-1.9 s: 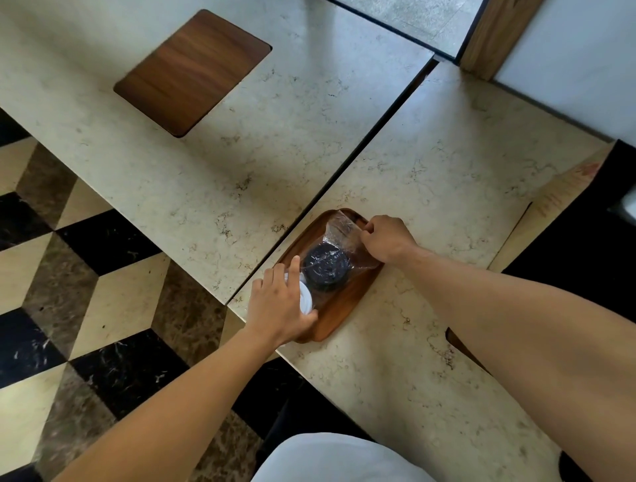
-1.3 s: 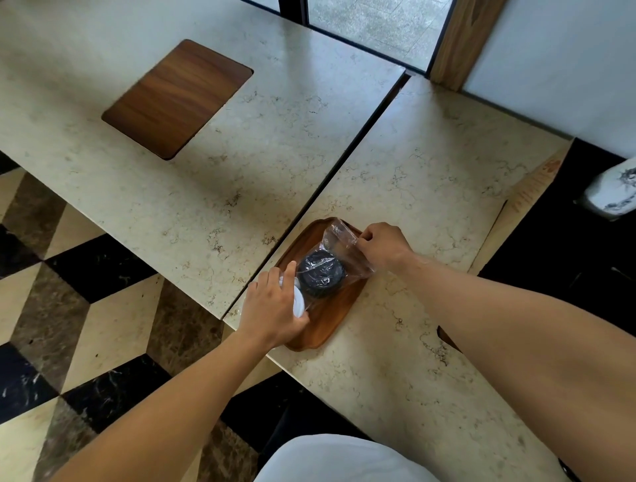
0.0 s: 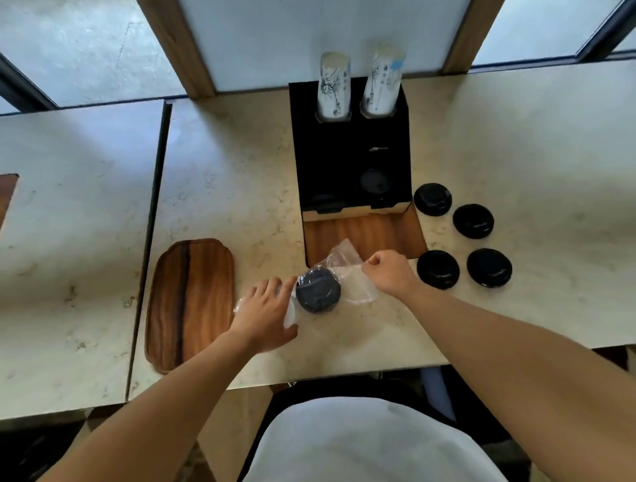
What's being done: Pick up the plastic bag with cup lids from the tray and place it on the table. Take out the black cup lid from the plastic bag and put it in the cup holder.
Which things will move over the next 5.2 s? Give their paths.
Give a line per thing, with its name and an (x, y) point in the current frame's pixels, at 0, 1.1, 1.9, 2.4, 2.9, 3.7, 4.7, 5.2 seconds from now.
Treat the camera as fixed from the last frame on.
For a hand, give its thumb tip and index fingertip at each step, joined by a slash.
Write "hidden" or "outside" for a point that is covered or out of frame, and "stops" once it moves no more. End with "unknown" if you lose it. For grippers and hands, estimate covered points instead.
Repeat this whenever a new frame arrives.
clear plastic bag: (318, 286) (338, 280) (286, 301) (282, 303) (282, 303) (349, 288) (285, 300) (350, 290)
black cup lid: (318, 289) (336, 296) (341, 297) stops
white cup lid: (287, 312) (269, 315) stops
left hand: (300, 328)/(292, 276) (348, 307)/(334, 270) (347, 302)/(329, 274) (346, 304)/(329, 278) (346, 305)/(329, 278) (347, 303)/(331, 276) (347, 304)/(330, 283) (348, 303)/(331, 276)
right hand: (363, 267)/(367, 275) (360, 282)/(363, 278) (352, 283)/(359, 284) (354, 282)/(358, 283) (357, 280)/(363, 286) (392, 267)/(398, 273) (350, 282)/(347, 288) (369, 280)/(362, 277)

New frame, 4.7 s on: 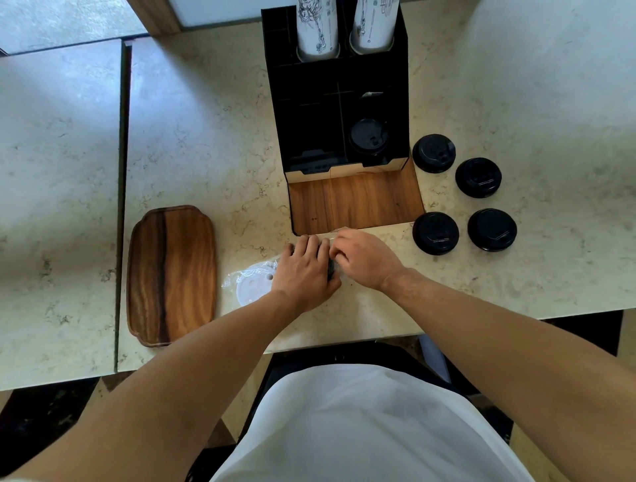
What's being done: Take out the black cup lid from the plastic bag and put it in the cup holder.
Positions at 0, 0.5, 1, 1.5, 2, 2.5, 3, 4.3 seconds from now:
clear plastic bag: (268, 270) (338, 258) (338, 256) (328, 254) (324, 260) (324, 262) (324, 265) (316, 255)
black cup lid: (331, 267) (331, 267) (326, 266) (318, 263) (318, 265) (315, 264) (317, 264) (362, 237)
left hand: (335, 273)/(318, 250) (336, 272)/(319, 243) (345, 275)/(325, 232) (336, 282)/(307, 233) (330, 283)/(304, 245) (328, 281)/(305, 244) (331, 284)/(304, 242) (332, 284)/(301, 238)
right hand: (338, 251)/(335, 256) (359, 247)/(352, 244) (360, 240)/(357, 239) (357, 251)/(344, 250) (327, 259)/(333, 258) (314, 263)/(322, 264) (314, 264)/(320, 264) (363, 241)/(368, 227)

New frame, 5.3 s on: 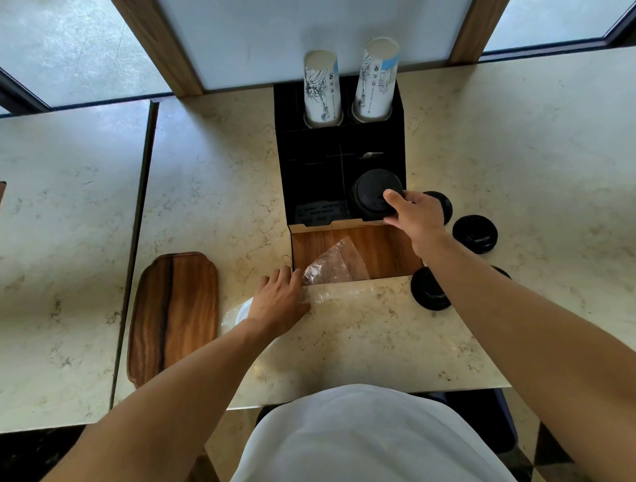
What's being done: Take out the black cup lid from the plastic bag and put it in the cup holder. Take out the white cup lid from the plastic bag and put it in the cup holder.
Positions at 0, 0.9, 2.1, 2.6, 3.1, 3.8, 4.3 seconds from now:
clear plastic bag: (318, 278) (318, 275) (320, 275) (320, 289) (300, 311) (311, 312) (314, 308)
white cup lid: (246, 314) (246, 314) (246, 314) (246, 314) (280, 324) (296, 326) (294, 322)
left hand: (308, 304)/(296, 271) (315, 297)/(297, 269) (317, 299)/(300, 273) (329, 315)/(312, 275) (294, 348)/(266, 298) (306, 338)/(280, 305) (305, 345)/(274, 300)
right hand: (386, 190)/(391, 194) (381, 177)/(387, 192) (398, 197)/(395, 195) (350, 284)/(339, 282) (334, 303)/(319, 303) (307, 313)/(300, 316) (295, 318)/(300, 319)

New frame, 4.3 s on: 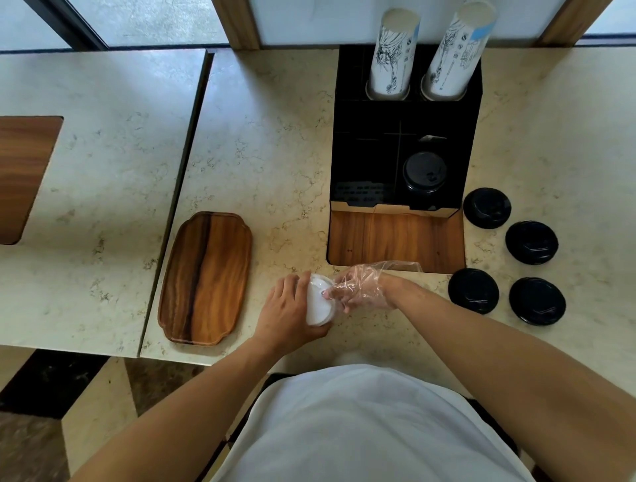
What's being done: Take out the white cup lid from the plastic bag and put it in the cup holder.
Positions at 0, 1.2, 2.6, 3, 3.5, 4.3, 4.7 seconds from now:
clear plastic bag: (346, 290) (312, 306) (300, 293) (275, 287) (281, 301) stops
white cup lid: (318, 299) (343, 287) (356, 254) (348, 254) (349, 253) (359, 199) (365, 172)
left hand: (330, 324)/(304, 275) (293, 342)/(274, 304) (304, 314)/(303, 291) (283, 301)/(273, 291) (309, 266)/(301, 262) (342, 196)/(336, 196) (346, 180)/(354, 177)
right hand: (325, 297)/(328, 298) (357, 284)/(353, 281) (370, 251)/(373, 254) (361, 257)/(363, 248) (360, 261)/(365, 254) (373, 203)/(379, 206) (376, 181)/(381, 190)

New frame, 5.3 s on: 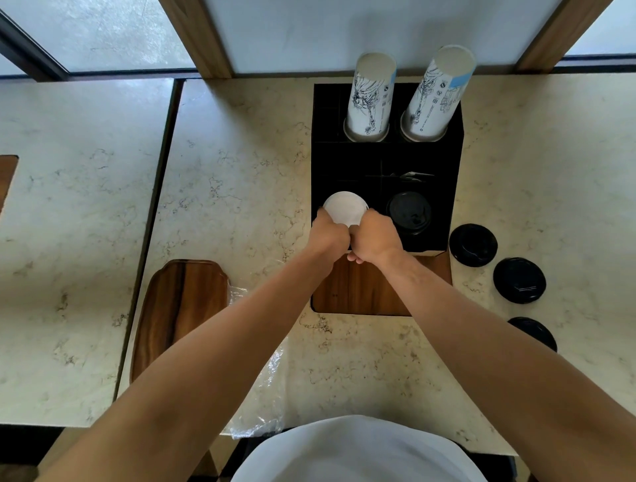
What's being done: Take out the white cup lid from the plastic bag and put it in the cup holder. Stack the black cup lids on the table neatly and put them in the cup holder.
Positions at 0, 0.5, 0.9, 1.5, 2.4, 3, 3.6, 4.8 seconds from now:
black cup lid: (470, 366) (470, 366) (470, 366) (470, 366) (470, 366) (470, 366) (481, 365) (504, 374)
left hand: (336, 229)/(328, 209) (336, 231)/(327, 216) (333, 226)/(325, 215) (332, 225)/(327, 213) (335, 236)/(323, 214) (356, 298)/(359, 300) (411, 331)/(415, 335) (462, 349)/(459, 332)
right hand: (356, 238)/(364, 230) (357, 245)/(360, 246) (356, 237)/(362, 234) (365, 242)/(366, 224) (365, 229)/(370, 221) (399, 311)/(415, 296) (456, 358)/(483, 321) (480, 369)/(503, 317)

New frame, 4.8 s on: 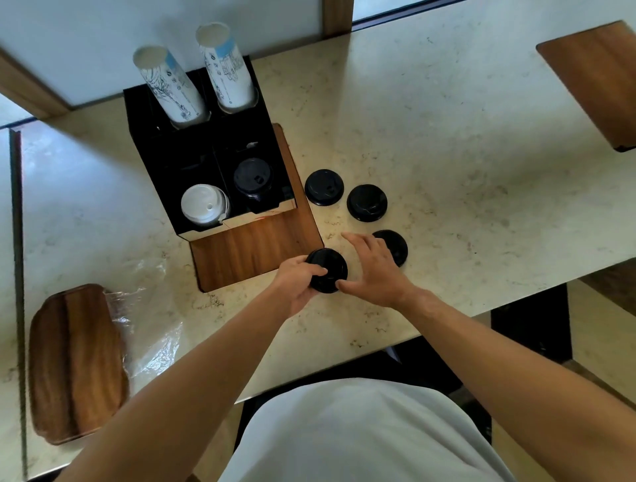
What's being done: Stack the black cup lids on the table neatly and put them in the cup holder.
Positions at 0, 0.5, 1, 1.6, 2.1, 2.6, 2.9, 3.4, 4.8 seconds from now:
black cup lid: (326, 270) (327, 263) (318, 251) hidden hidden hidden hidden hidden hidden
black cup lid: (392, 246) (378, 249) (326, 252) (323, 247) (327, 238) (309, 239) hidden hidden hidden
black cup lid: (367, 203) (367, 203) (367, 203) (367, 203) (362, 204) (323, 225) (310, 233) (301, 236) hidden
black cup lid: (324, 187) (324, 187) (324, 187) (324, 187) (324, 187) (324, 187) (324, 187) (323, 187) (294, 255)
left hand: (327, 272)/(325, 261) (320, 255)/(317, 254) (314, 237)/(325, 242) (325, 249)/(321, 241) (329, 232)/(326, 227) (299, 212)/(317, 222) (311, 232)/(311, 228) (302, 238)/(299, 231) (297, 260)/(295, 255)
right hand: (341, 282)/(349, 234) (376, 270)/(385, 221) (316, 272)/(338, 220) (320, 258)/(333, 217) (358, 223)/(367, 181) (315, 243)/(334, 195) (302, 249)/(319, 200) (324, 199)/(329, 167) (283, 273)/(296, 232)

